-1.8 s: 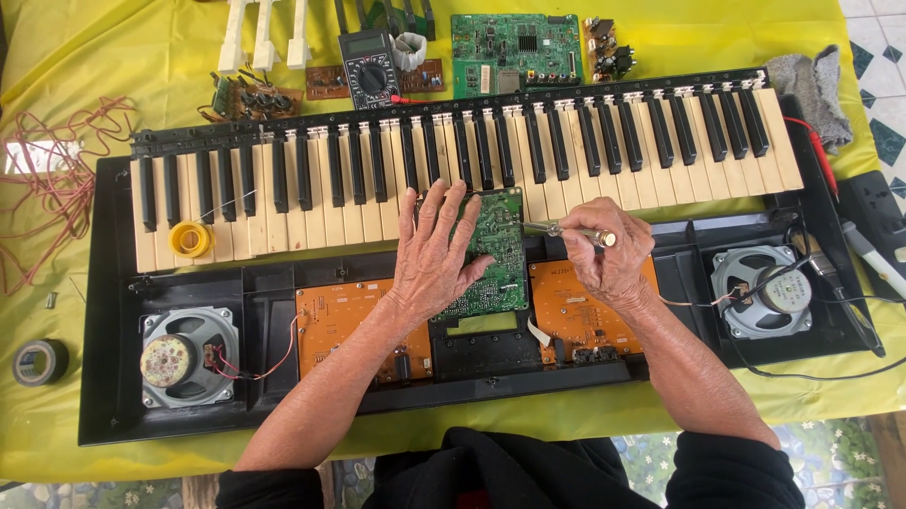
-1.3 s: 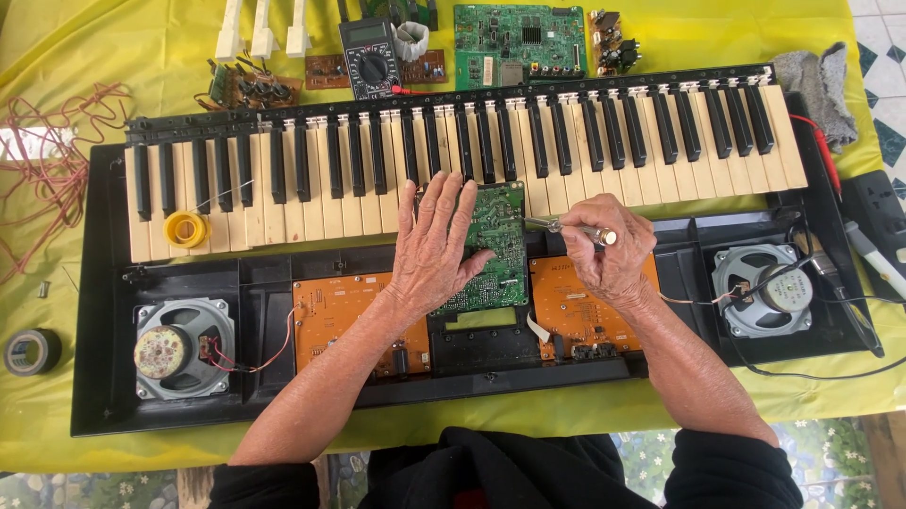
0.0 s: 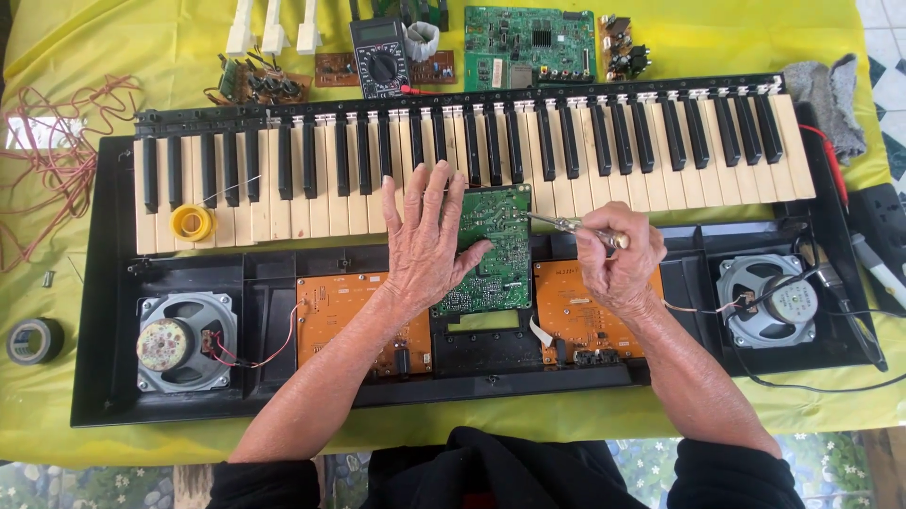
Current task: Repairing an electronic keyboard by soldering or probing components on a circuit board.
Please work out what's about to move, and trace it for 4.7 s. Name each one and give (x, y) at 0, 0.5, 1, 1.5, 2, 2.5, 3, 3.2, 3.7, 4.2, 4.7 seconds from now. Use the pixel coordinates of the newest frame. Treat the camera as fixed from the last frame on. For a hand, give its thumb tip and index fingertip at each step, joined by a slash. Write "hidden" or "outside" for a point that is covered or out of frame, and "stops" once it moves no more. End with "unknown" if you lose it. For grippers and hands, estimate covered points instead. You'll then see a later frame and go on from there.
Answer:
clear-handled tester screwdriver: (576, 228) (544, 223) (519, 235) (523, 225) (527, 214) (527, 185) (522, 176) (517, 189) (505, 213) (498, 216) (522, 219)
left hand: (489, 238)/(461, 174) (485, 229)/(443, 163) (481, 226)/(440, 169) (474, 219)/(452, 183) (471, 220)/(453, 186) (466, 217)/(452, 186) (465, 216)/(451, 188) (464, 215)/(451, 187) (463, 212)/(451, 187) (463, 214)/(466, 180) (463, 215)/(467, 177)
right hand: (587, 232)/(591, 220) (547, 243)/(548, 222) (522, 260)/(520, 235) (527, 246)/(526, 225) (536, 234)/(537, 217) (556, 179)/(547, 174) (542, 163)/(537, 164) (524, 193)/(524, 181) (510, 245)/(501, 230) (500, 251)/(492, 236) (531, 251)/(523, 232)

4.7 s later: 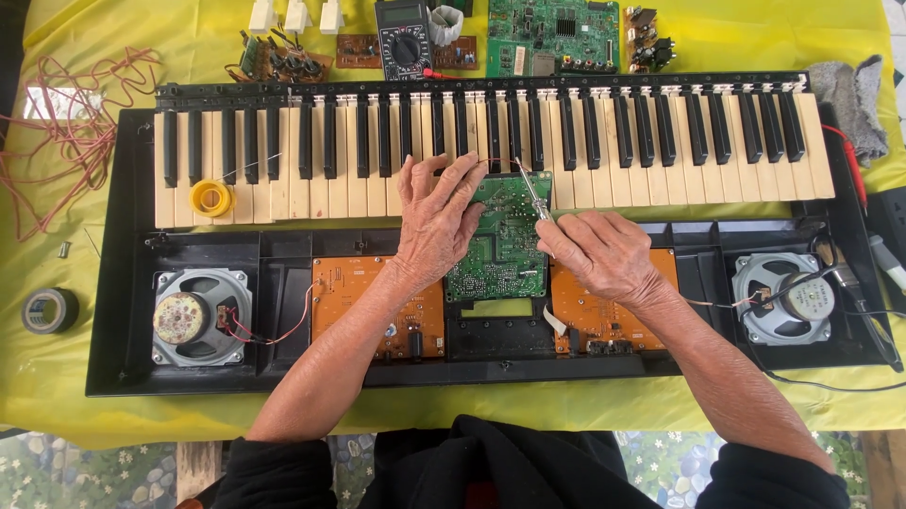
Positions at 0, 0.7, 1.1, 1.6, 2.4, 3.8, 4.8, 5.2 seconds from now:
clear-handled tester screwdriver: (541, 208) (547, 218) (545, 239) (553, 247) (555, 246) (556, 254) stops
right hand: (548, 241)/(541, 221) (555, 252)/(551, 231) (551, 269)/(549, 248) (557, 263)/(558, 243) (554, 256)/(555, 240) (556, 263)/(556, 250) stops

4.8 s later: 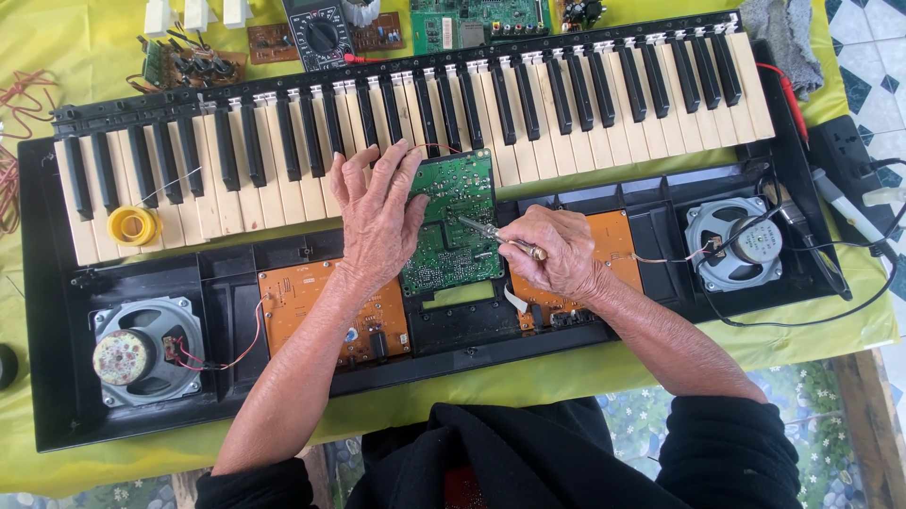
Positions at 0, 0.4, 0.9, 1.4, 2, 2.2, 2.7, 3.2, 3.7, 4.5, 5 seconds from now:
clear-handled tester screwdriver: (501, 236) (501, 238) (498, 240) (503, 243) (501, 240) (505, 241) (507, 237) (520, 193) (446, 160) (455, 203) (496, 183)
right hand: (503, 243)/(501, 232) (502, 246)/(500, 232) (500, 247)/(498, 235) (501, 249)/(502, 238) (499, 246)/(498, 235) (502, 245)/(499, 233) (515, 243)/(521, 226) (499, 189)/(500, 196) (429, 173)/(441, 160) (441, 221)/(449, 199) (475, 202)/(478, 182)

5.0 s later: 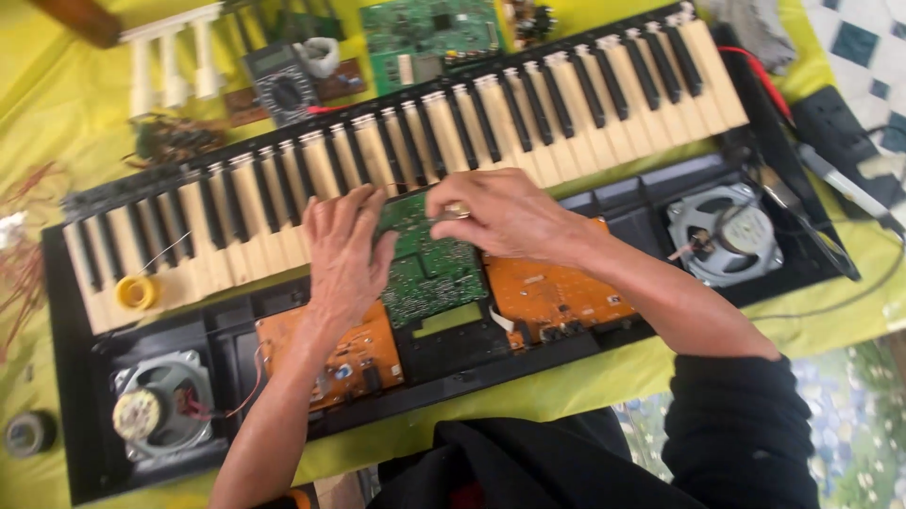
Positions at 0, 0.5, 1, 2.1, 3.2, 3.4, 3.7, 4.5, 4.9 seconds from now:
clear-handled tester screwdriver: (450, 212) (495, 176) (471, 201) (484, 195) stops
left hand: (391, 232)/(382, 194) (390, 232)/(377, 193) (388, 237)/(375, 196) (431, 279)/(425, 253) (440, 279)/(431, 255) stops
right hand: (433, 233)/(433, 213) (495, 168)/(504, 160) (472, 202)/(476, 188) (486, 191)/(491, 182) (489, 186)/(497, 182) (487, 191)/(494, 185) (485, 192)/(493, 185) (480, 197)/(487, 189) (487, 196)/(494, 186)

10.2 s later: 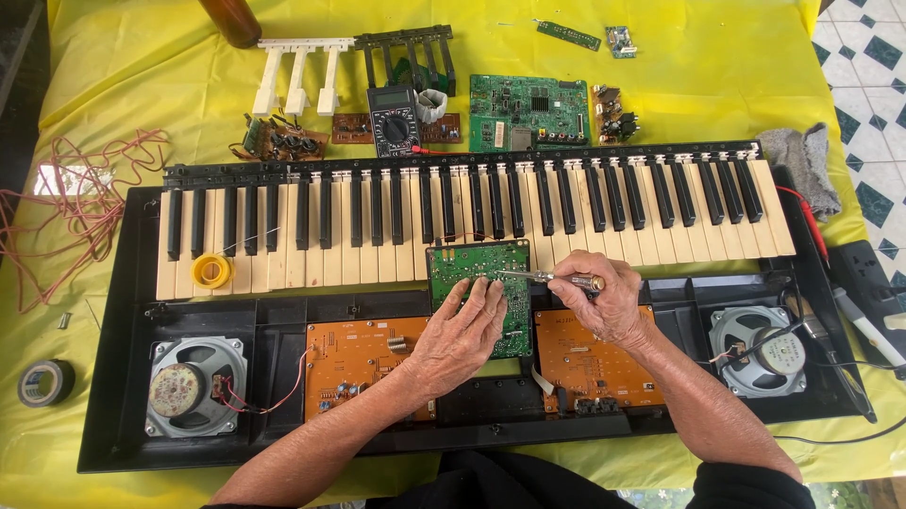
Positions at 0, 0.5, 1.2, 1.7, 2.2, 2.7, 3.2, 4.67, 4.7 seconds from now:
clear-handled tester screwdriver: (551, 279) (545, 280) (542, 283) (540, 292) (542, 302) (546, 285) (554, 277) stops
right hand: (553, 276)/(558, 269) (549, 282)/(553, 273) (546, 287)/(551, 276) (544, 303)/(543, 295) (544, 310)/(540, 311) (551, 296)/(540, 280) (547, 287)/(545, 274) (548, 278)/(553, 270) (548, 278)/(553, 271)

